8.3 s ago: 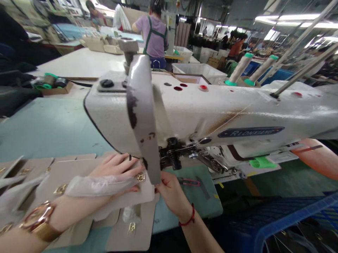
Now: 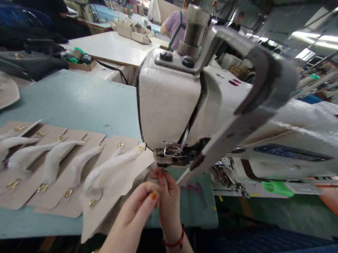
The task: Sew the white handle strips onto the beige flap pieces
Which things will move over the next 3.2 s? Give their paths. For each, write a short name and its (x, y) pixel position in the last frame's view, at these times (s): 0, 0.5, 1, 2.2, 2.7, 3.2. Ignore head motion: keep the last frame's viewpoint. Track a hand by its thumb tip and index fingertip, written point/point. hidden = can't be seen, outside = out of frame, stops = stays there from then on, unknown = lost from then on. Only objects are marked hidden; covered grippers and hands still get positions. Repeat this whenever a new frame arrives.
beige flap with white wrapped handle: (116, 184) (115, 178) (123, 205) (132, 206) (133, 212) (136, 206)
right hand: (161, 173)/(154, 172) (148, 162)/(140, 167) (150, 165)/(147, 181) (149, 192)/(148, 207) (150, 192)/(150, 207) (152, 185)/(153, 199)

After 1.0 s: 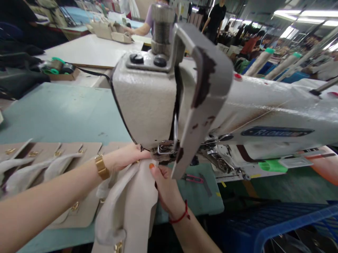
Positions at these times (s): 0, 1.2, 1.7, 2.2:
beige flap with white wrapped handle: (129, 207) (140, 206) (141, 212) (144, 206)
left hand: (158, 152)/(159, 150) (144, 175)/(146, 171) (146, 176)/(150, 172) unknown
right hand: (151, 165)/(150, 181) (154, 191)/(155, 205) (154, 190)/(157, 204) (156, 184)/(158, 197)

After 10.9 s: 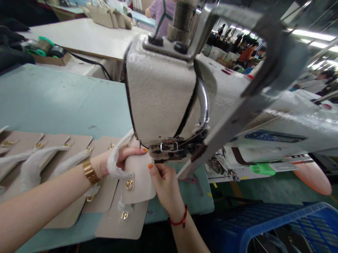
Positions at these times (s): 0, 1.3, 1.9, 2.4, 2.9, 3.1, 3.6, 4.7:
beige flap with white wrapped handle: (135, 169) (144, 170) (143, 167) (137, 162) (133, 164) (131, 166) (134, 166) (133, 163)
left hand: (145, 150)/(149, 149) (153, 161)/(151, 153) (154, 153)/(152, 145) unknown
right hand: (151, 165)/(152, 181) (165, 162)/(170, 174) (161, 160)/(163, 174) (155, 160)/(153, 172) (152, 162)/(152, 176) (150, 166)/(149, 179) (148, 169)/(153, 178) (153, 173)/(153, 189)

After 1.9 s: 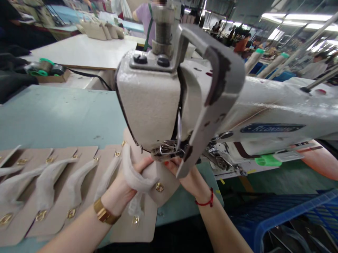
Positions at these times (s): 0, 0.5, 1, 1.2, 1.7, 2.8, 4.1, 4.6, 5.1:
beige flap with white wrapped handle: (148, 171) (142, 167) (138, 169) (136, 171) (139, 171) (138, 168) (135, 155) (131, 162) (127, 167)
right hand: (165, 163)/(168, 175) (159, 163)/(158, 174) (156, 165)/(158, 179) (154, 169)/(155, 182) (153, 172)/(159, 180) (158, 176)/(160, 191) (166, 197)/(162, 201) (167, 196)/(163, 202) (172, 190)/(167, 195)

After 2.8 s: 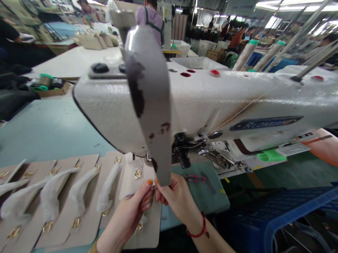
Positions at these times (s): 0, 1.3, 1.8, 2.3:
beige flap with white wrapped handle: (136, 174) (133, 160) (130, 167) (128, 173)
left hand: (152, 181)/(147, 200) (149, 162)/(140, 178) unknown
right hand: (157, 180)/(159, 195) (169, 200)/(165, 204) (169, 200)/(166, 206) (174, 193)/(169, 198)

